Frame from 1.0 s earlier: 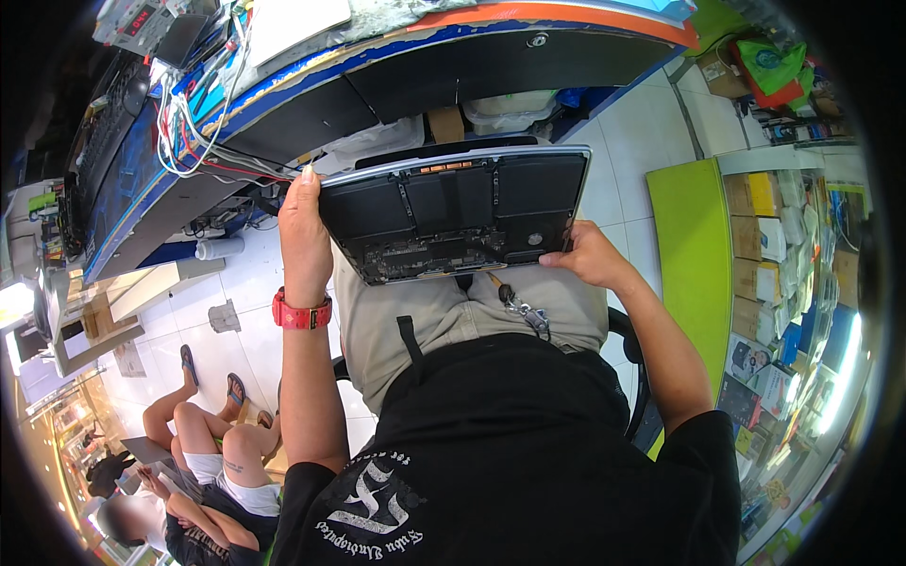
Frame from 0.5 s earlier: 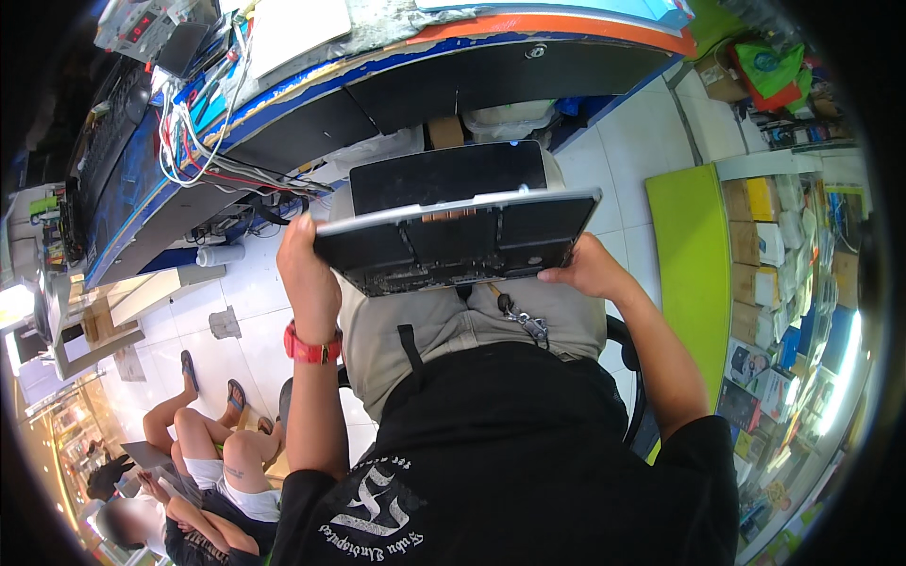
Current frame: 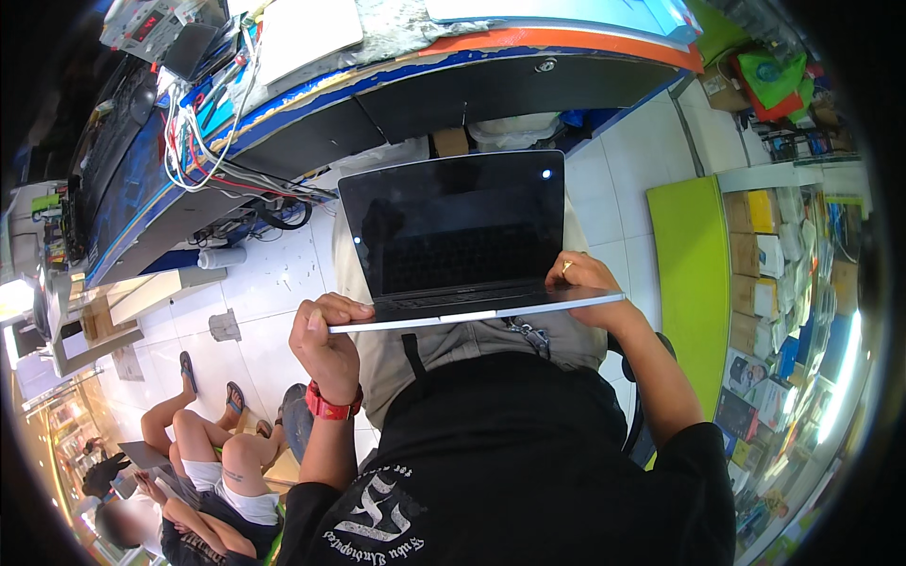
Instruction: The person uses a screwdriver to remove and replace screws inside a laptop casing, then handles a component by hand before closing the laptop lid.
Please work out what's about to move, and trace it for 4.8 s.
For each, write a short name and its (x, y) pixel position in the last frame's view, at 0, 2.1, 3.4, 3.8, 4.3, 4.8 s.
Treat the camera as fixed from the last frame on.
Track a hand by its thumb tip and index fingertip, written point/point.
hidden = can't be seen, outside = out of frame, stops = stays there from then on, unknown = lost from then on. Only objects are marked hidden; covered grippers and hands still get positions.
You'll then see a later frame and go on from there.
gray laptop without bottom cover: (459, 269) (462, 249) (462, 275) (464, 264) (468, 262) (458, 279)
left hand: (311, 314)/(338, 322) (302, 268)/(330, 283) (309, 260)/(327, 262) (356, 236)/(352, 235) (432, 241)/(427, 236) (463, 269)/(457, 258)
right hand: (557, 292)/(557, 288) (558, 153)/(542, 158) (597, 248)/(584, 241) (592, 232)/(578, 228) (597, 227)/(579, 223) (558, 244)/(559, 242)

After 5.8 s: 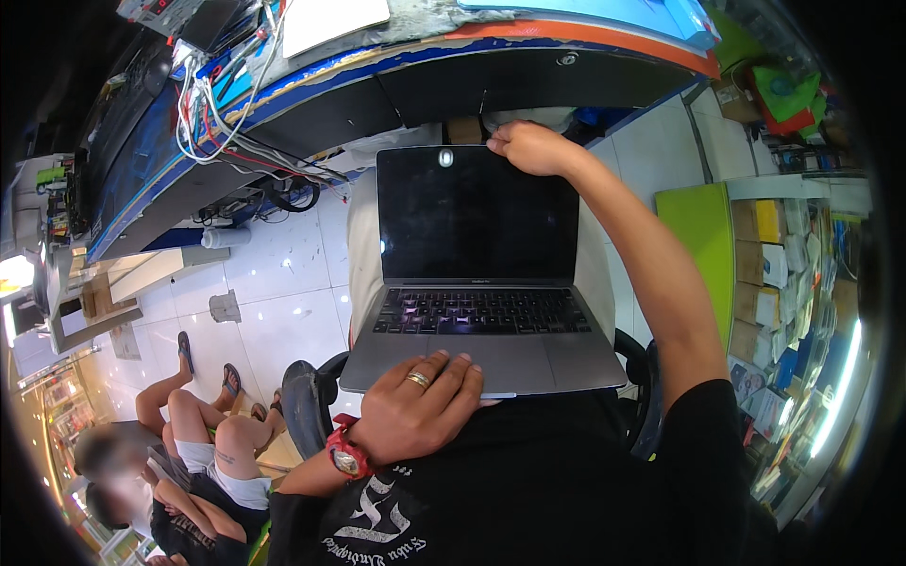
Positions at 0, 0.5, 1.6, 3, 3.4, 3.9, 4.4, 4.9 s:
gray laptop without bottom cover: (478, 280) (485, 286) (519, 257) (511, 255) (504, 261) (497, 252) (483, 250) (481, 250)
left hand: (469, 394)/(471, 369) (474, 384)/(479, 351) (481, 299)/(465, 291) (477, 325)/(470, 307) (473, 327)/(461, 303) (387, 282)/(382, 270) (339, 225)/(352, 224) (337, 220)/(351, 222)
right hand: (489, 142)/(496, 147) (499, 155)/(500, 157) (594, 235)/(592, 220) (593, 223)/(590, 208) (576, 311)/(567, 299) (561, 304)/(564, 291) (562, 301)/(558, 278) (560, 299)/(556, 276)

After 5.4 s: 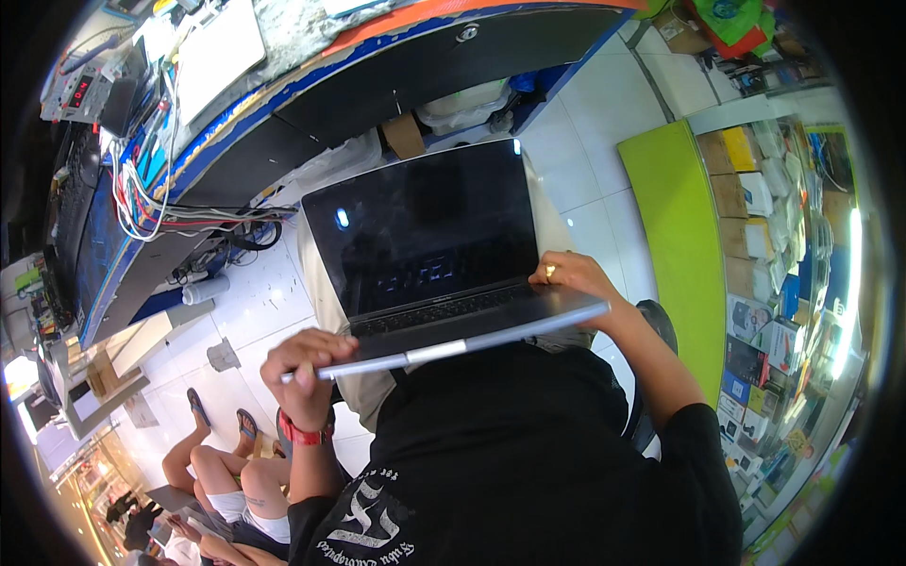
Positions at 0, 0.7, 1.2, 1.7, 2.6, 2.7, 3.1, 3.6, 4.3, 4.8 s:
gray laptop without bottom cover: (436, 276) (442, 301) (431, 301) (431, 275) (420, 244) (421, 242) (422, 245) stops
left hand: (303, 368)/(322, 360) (347, 432)/(352, 420) (343, 416)/(351, 407) (280, 305)/(318, 329) (283, 232)/(317, 226) (281, 233)/(316, 227) (285, 233)/(316, 230) (284, 231)/(314, 230) (288, 226)/(319, 224) (290, 227)/(320, 225)
right hand: (542, 291)/(533, 283) (550, 303)/(546, 295) (545, 303)/(538, 293) (538, 295)/(538, 278) (529, 274)/(523, 250) (530, 274)/(524, 250) stops

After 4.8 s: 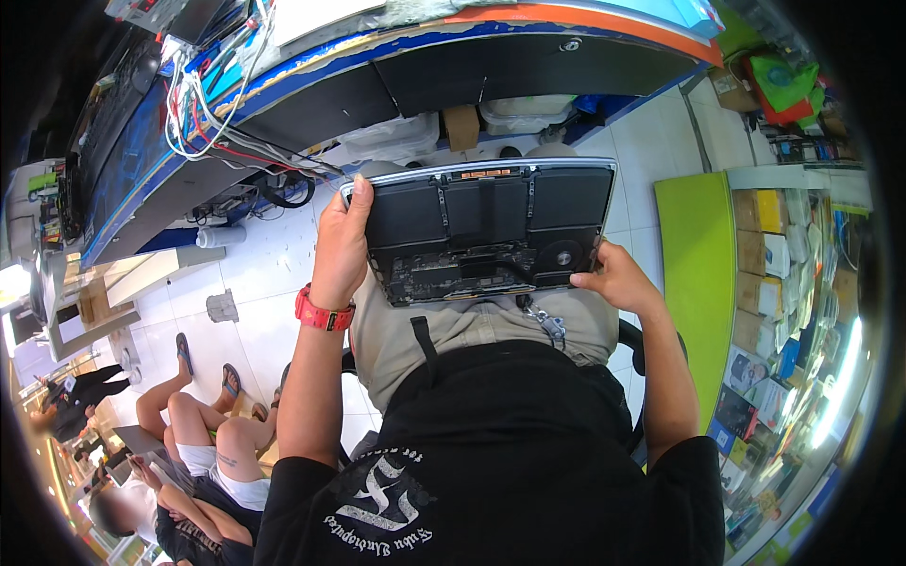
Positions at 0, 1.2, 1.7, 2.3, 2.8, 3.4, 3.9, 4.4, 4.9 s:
gray laptop without bottom cover: (484, 233) (482, 232) (480, 231) (482, 231) (482, 230) (483, 231) (490, 283) (490, 279) (491, 260)
left hand: (357, 177)/(384, 185) (357, 180)/(384, 184) (355, 180)/(381, 187) (351, 184)/(377, 186) (349, 183)/(376, 184) (354, 189)/(369, 198) (451, 386)/(443, 349) (447, 377)/(441, 343) (441, 320)/(421, 301)
right hand: (571, 279)/(568, 251) (571, 279)/(566, 251) (570, 279)/(566, 251) (570, 283)/(566, 259) (571, 284)/(567, 257) (570, 285)/(568, 261) (584, 309)/(571, 294) (583, 309)/(574, 291) (592, 302)/(592, 271)

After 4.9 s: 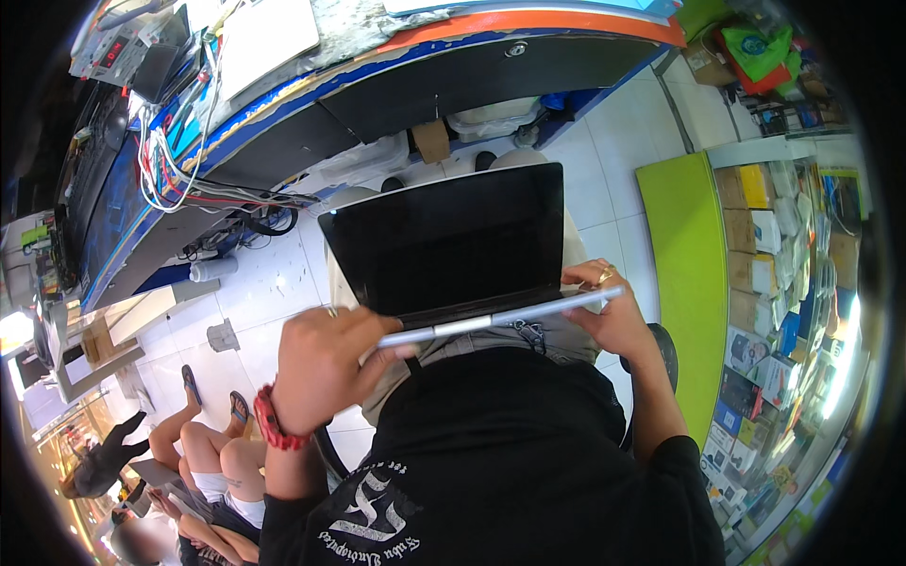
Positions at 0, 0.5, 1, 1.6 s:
gray laptop without bottom cover: (457, 280) (458, 252) (454, 256) (446, 295)
left hand: (409, 347)/(389, 330) (393, 239)/(363, 252) (402, 256)/(371, 265) (413, 376)/(394, 362)
right hand: (569, 307)/(565, 277) (567, 238)/(560, 225) (577, 248)/(573, 235) (569, 238)/(559, 202)

